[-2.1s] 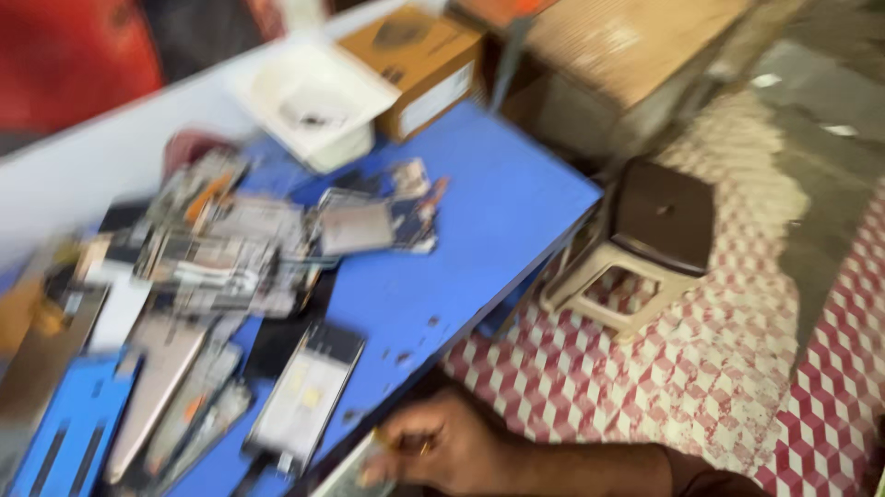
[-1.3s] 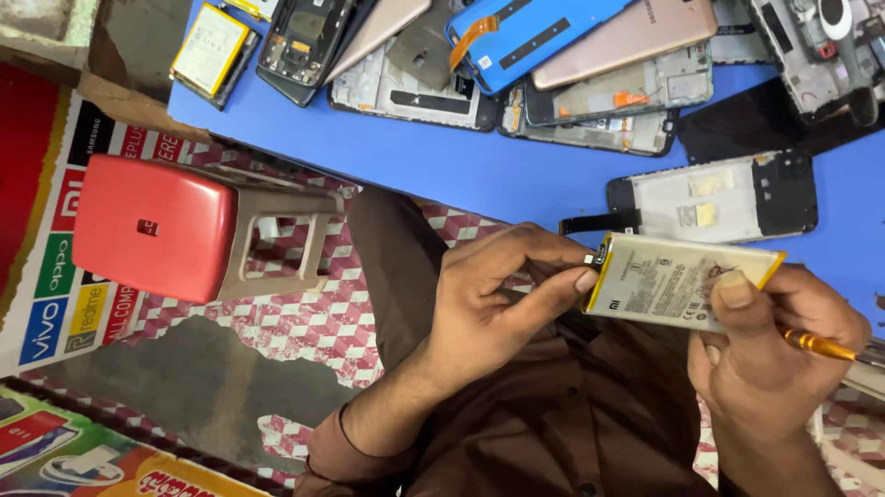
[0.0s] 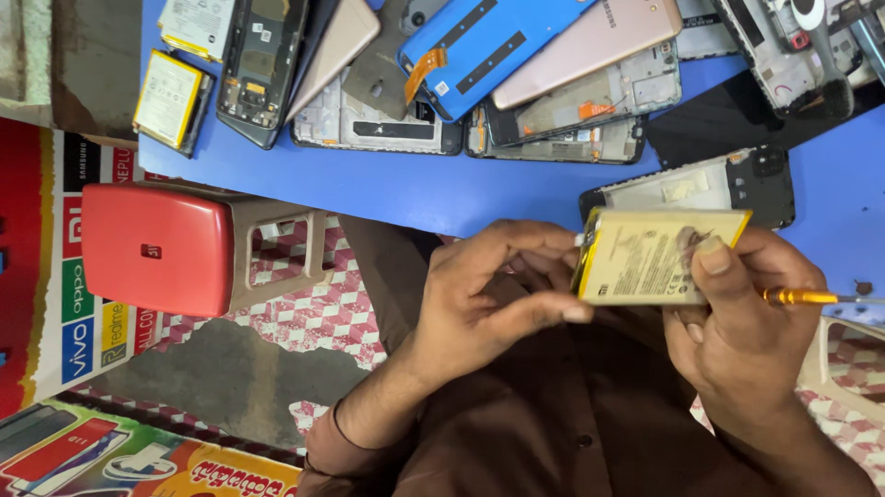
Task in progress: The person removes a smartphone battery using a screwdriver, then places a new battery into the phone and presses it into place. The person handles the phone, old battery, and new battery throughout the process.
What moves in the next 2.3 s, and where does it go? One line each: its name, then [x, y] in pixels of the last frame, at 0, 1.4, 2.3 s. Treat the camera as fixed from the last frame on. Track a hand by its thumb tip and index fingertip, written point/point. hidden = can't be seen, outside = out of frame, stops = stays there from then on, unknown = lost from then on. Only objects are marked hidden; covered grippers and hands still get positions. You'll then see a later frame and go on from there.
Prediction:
yellow-edged phone battery: [660, 257] [438, 254] [404, 295]
orange precision screwdriver: [799, 297] [515, 354] [505, 371]
left hand: [583, 302]/[569, 241] [389, 229]/[436, 166] [403, 302]/[421, 211]
right hand: [719, 249]/[696, 263] [479, 293]/[462, 273] [488, 297]/[434, 287]

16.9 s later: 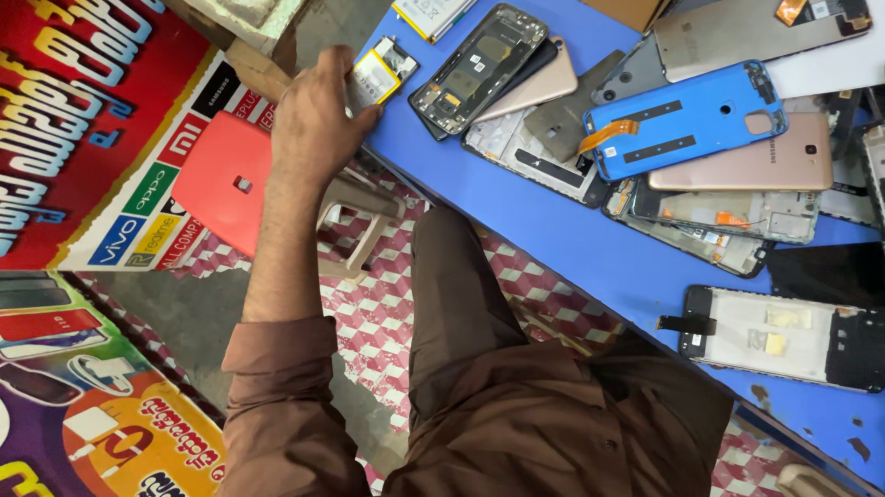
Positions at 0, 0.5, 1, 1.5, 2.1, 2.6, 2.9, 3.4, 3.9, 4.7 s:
yellow-edged phone battery: [369, 80] [362, 70] [388, 52] stops
orange precision screwdriver: hidden hidden outside outside outside [817, 421] [806, 415] [769, 422] [794, 436] [799, 474]
left hand: [375, 113]/[345, 58] [365, 106]/[323, 46] unknown

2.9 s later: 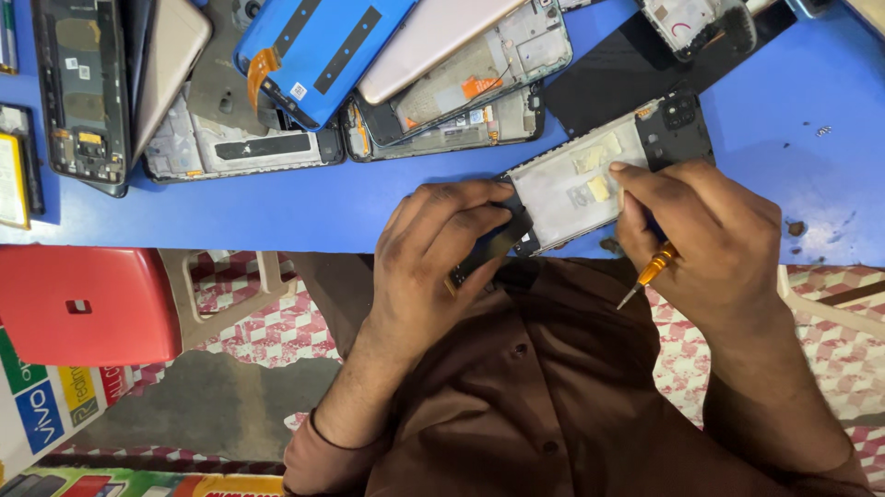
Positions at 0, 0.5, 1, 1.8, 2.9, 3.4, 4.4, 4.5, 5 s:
orange precision screwdriver: [655, 265] [635, 282] [663, 283] [694, 303] [878, 217] [877, 219] [843, 206] [834, 198] [824, 185]
opened black and silver phone with ribbon cable: [602, 174] [607, 173] [608, 172] [605, 189] [602, 185] [591, 195] [579, 198] [579, 197] [585, 194]
left hand: [506, 248]/[498, 217] [511, 243]/[513, 207] [518, 241]/[510, 205] [543, 222]/[505, 193] [578, 274]/[587, 206] [551, 260]/[558, 215] [585, 256]/[554, 228] [590, 255]/[556, 224] [591, 251]/[559, 209]
right hand: [620, 191]/[620, 168] [621, 217]/[595, 189] [638, 217]/[614, 185] [654, 237]/[645, 212] outside/[877, 119] [817, 189]/outside [881, 221]/[811, 170] [834, 201]/[810, 157] [773, 191]/[775, 180]

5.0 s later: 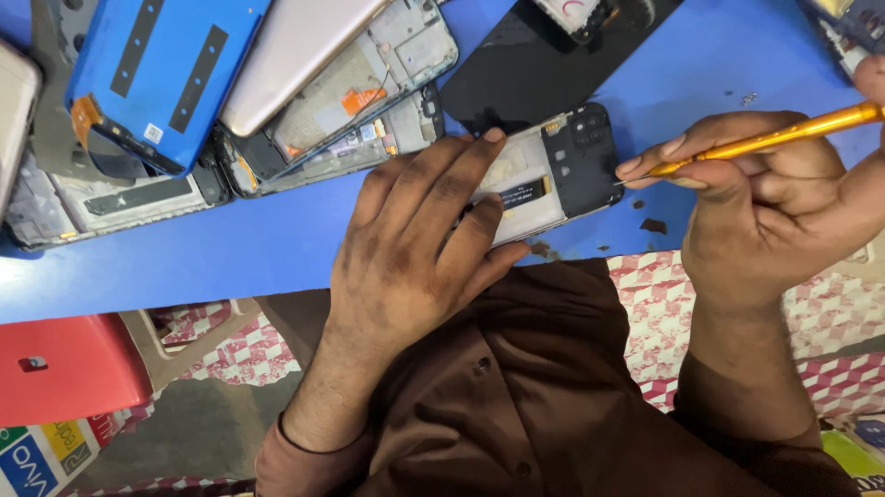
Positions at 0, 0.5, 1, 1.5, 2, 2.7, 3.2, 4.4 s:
orange precision screwdriver: [758, 144] [736, 160] [687, 200] [681, 200] [674, 196] [676, 199] [675, 199] [731, 186]
opened black and silver phone with ribbon cable: [520, 182] [512, 193] [508, 193] [511, 193] [509, 196] [510, 200] [510, 200] [517, 203]
left hand: [526, 250]/[482, 212] [526, 261]/[482, 220] [521, 261]/[480, 229] [525, 262]/[479, 230] [526, 263]/[481, 230] [525, 263]/[482, 229] [527, 263]/[483, 235] [528, 268]/[489, 231]
right hand: [702, 160]/[708, 142] [672, 171]/[814, 120] [628, 213]/[745, 158] [656, 202]/[720, 158] [663, 188]/[706, 164] [654, 208]/[689, 172] [649, 204]/[705, 165] [701, 186]/[829, 141]

